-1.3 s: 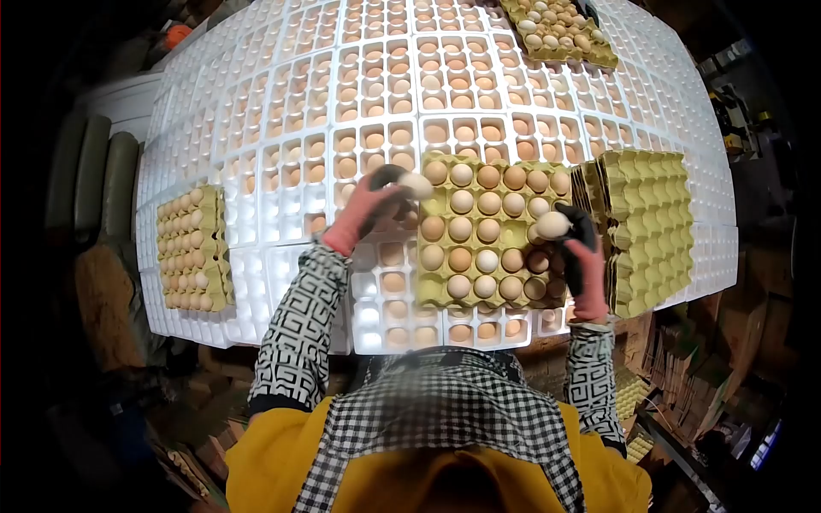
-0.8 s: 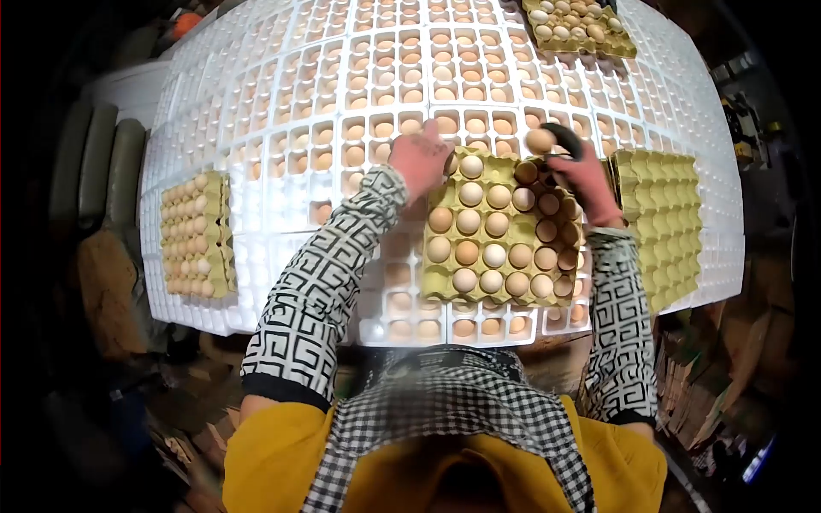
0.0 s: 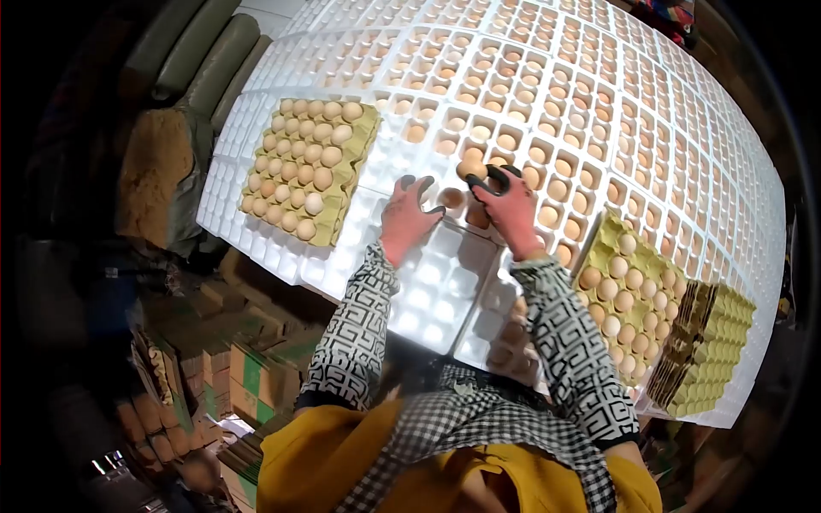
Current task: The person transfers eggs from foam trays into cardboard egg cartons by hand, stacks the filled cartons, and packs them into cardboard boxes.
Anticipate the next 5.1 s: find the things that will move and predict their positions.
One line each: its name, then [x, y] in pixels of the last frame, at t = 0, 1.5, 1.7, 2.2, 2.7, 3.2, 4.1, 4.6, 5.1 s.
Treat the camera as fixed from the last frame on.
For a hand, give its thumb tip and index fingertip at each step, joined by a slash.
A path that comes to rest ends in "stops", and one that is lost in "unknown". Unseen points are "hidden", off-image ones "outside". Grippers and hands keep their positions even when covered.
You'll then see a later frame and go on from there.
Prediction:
cream egg: [607, 289] [607, 289] [607, 289] [607, 289] [607, 289] [607, 289] [607, 289] [607, 289] [637, 295]
cream egg: [618, 267] [618, 267] [618, 267] [618, 267] [618, 268] [623, 251] hidden hidden hidden
light brown egg: [623, 300] [623, 300] [623, 300] [623, 300] [623, 300] [651, 320] [512, 273] hidden hidden
left hand: [441, 211]/[429, 179] [400, 184]/[402, 163] [391, 192]/[393, 171] [397, 169]/[388, 158] [617, 281]/[636, 261] [622, 258]/[625, 235] [464, 265]/[470, 242] [443, 269]/[446, 250] [587, 296]/[610, 274]
right hand: [472, 186]/[490, 169] [618, 247]/[632, 228] [620, 247]/[635, 231] [652, 281]/[660, 269] [669, 326]/[671, 297] [652, 339]/[664, 317] [516, 289]/[520, 260] [486, 315]/[471, 291] [632, 315]/[654, 290]

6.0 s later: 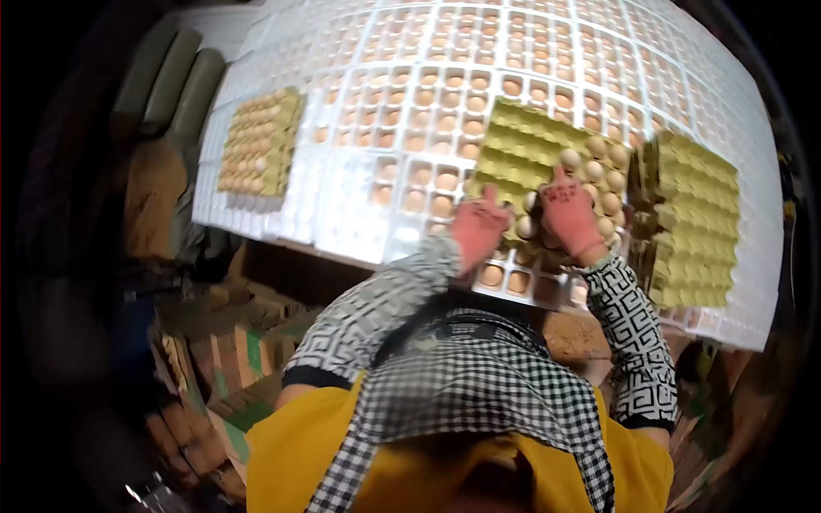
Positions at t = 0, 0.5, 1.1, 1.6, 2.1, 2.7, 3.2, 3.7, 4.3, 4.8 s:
left hand: [507, 219]/[503, 202] [331, 220]/[315, 203] [311, 210]/[304, 194] [476, 179]/[485, 154] [590, 112]/[596, 105] [564, 137]/[570, 138] [562, 198]/[558, 195] [341, 257]/[328, 235] [336, 241]/[331, 222] [438, 238]/[440, 201]
right hand: [550, 198]/[551, 193] [413, 236]/[423, 206] [338, 226]/[333, 207] [606, 174]/[617, 156] [624, 153]/[622, 146] [643, 113]/[639, 108] [611, 190]/[607, 188] [486, 221]/[497, 187] [383, 274]/[377, 245] [600, 201]/[617, 192]

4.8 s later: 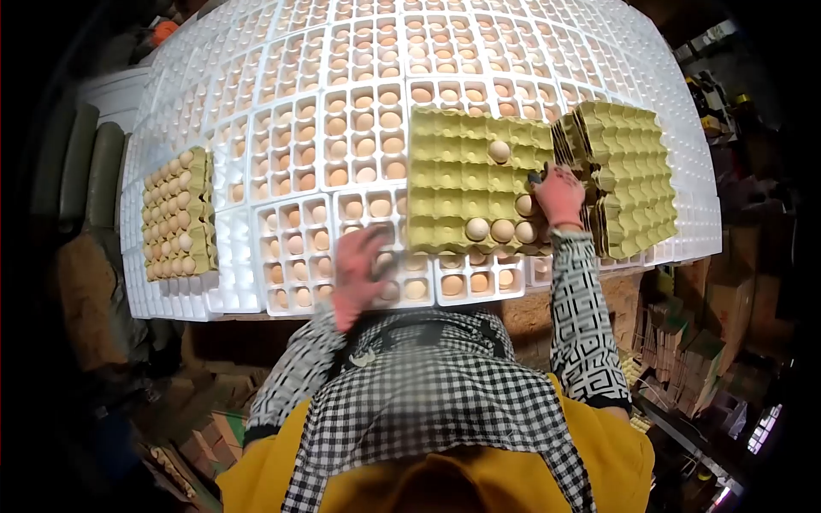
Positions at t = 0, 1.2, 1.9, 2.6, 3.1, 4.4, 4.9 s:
cream egg: [499, 151] [499, 151] [499, 151] [499, 151] [499, 151] [210, 295] [185, 235]
left hand: [395, 269]/[387, 232] [502, 222]/[500, 214] [240, 306]/[221, 289] [235, 294]/[221, 282] [482, 185]/[484, 150] [183, 311]/[184, 290] [160, 257]/[154, 242]
right hand: [536, 182]/[550, 169] [557, 234]/[551, 213] [245, 282]/[224, 263] [270, 238]/[256, 209] [518, 207]/[540, 192] [208, 264]/[210, 238] [237, 274]/[230, 244]

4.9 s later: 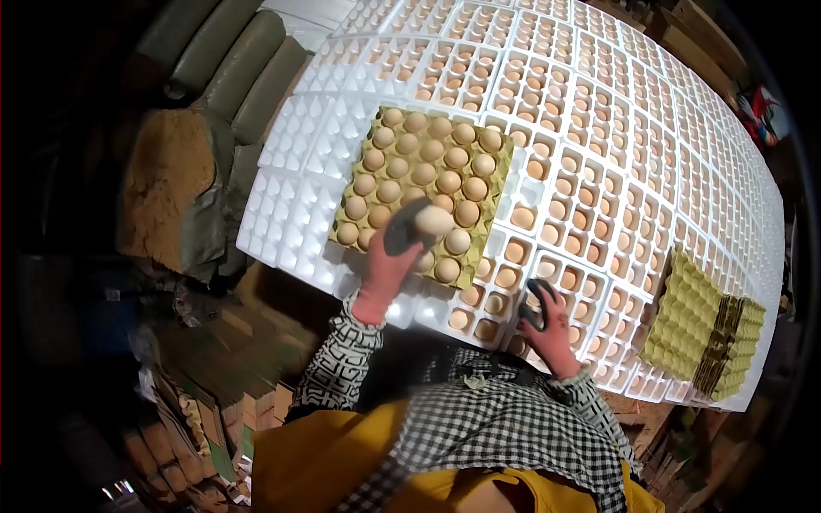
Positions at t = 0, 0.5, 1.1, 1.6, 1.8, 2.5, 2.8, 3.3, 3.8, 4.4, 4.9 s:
yellow-green cardboard egg tray: [684, 317] [684, 317] [669, 313] [662, 293] [641, 292] [635, 295] stops
cream egg: [434, 221] [558, 328] [692, 318] [639, 296] stops
light brown egg: [414, 122] [414, 122] [414, 122] [414, 122] [414, 122] [414, 122] [414, 122] [351, 88] hidden hidden hidden
light brown egg: [382, 136] [382, 136] [382, 136] [382, 136] [382, 136] [382, 136] [382, 136] [382, 136] [336, 98] hidden hidden
left hand: [423, 243]/[406, 211] [554, 340]/[566, 313] [687, 334]/[700, 308] [626, 328]/[629, 301] [520, 261]/[515, 230] [381, 122]/[396, 104] [367, 86]/[378, 81] [341, 85]/[355, 75] [328, 113]/[325, 90] [299, 62]/[293, 55] [314, 74]/[316, 64]
right hand: [525, 319]/[537, 285] [563, 367]/[588, 320] [701, 349]/[714, 345] [695, 354]/[701, 343] [678, 345]/[687, 333] [478, 124]/[481, 102] [486, 131]/[507, 130] [461, 122]/[482, 122] [427, 122]/[451, 117] [324, 72]/[332, 58] [425, 106]/[445, 92]

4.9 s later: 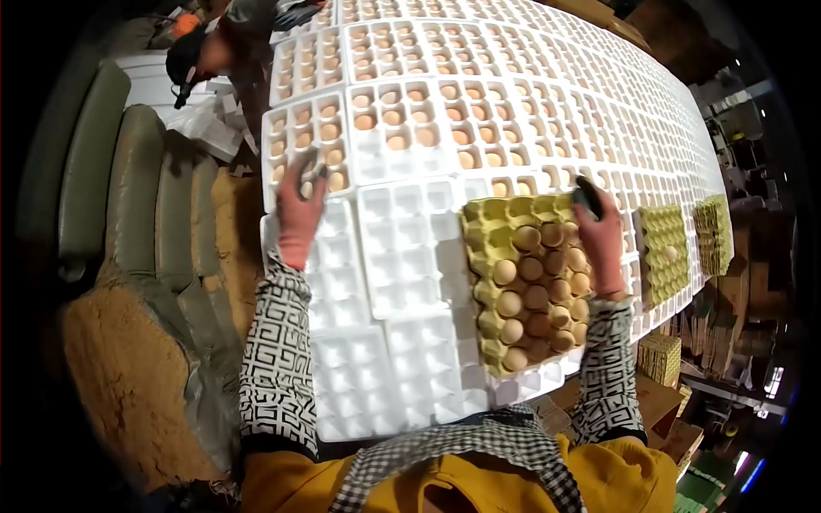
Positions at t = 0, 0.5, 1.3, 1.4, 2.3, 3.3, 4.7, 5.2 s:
light brown egg: [504, 272] [504, 272] hidden hidden hidden hidden [530, 247] hidden
left hand: [327, 175]/[316, 156] [549, 244]/[549, 215] [605, 269]/[610, 251] [606, 261]/[603, 246] [295, 272]/[280, 256] [271, 253]/[254, 241] [565, 265]/[559, 238] [568, 307]/[555, 273]
right hand: [574, 202]/[580, 179] [577, 248]/[577, 214] [673, 228]/[657, 212] [643, 237]/[635, 215] [462, 207]/[434, 200] [338, 231]/[322, 214] [651, 259]/[633, 231] [613, 287]/[616, 264]

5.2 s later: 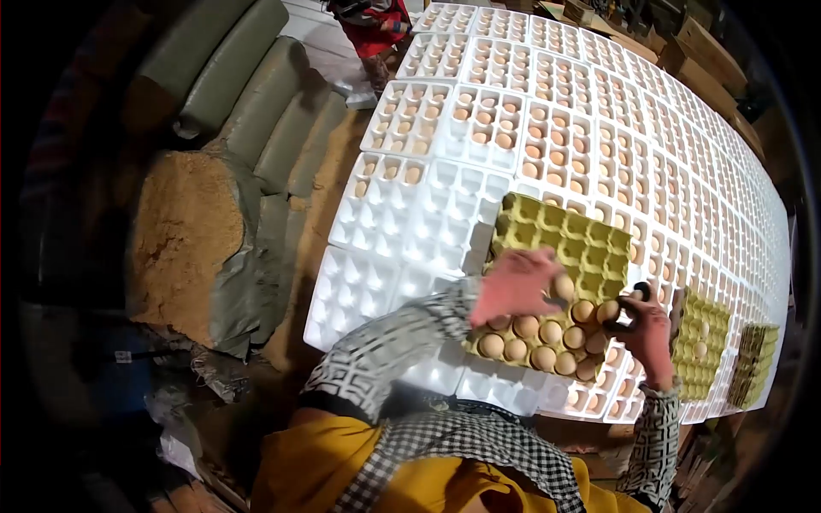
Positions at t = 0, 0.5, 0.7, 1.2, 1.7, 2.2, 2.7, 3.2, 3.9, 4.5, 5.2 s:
left hand: [552, 308]/[552, 271] [462, 117]/[457, 104] [466, 135]/[471, 117] [509, 276]/[528, 250] [510, 308]/[514, 275] [381, 194]/[368, 181] [376, 208]/[378, 188] [474, 336]/[494, 306] [526, 342]/[530, 312] [339, 256]/[345, 252] [353, 226]/[344, 205]
right hand: [612, 325]/[623, 301] [483, 155]/[502, 145] [467, 152]/[469, 139] [573, 322]/[586, 299] [527, 319]/[539, 298] [398, 201]/[406, 184] [388, 249]/[398, 220] [511, 345]/[526, 313] [632, 349]/[638, 329] [573, 352]/[580, 315] [375, 288]/[376, 256]

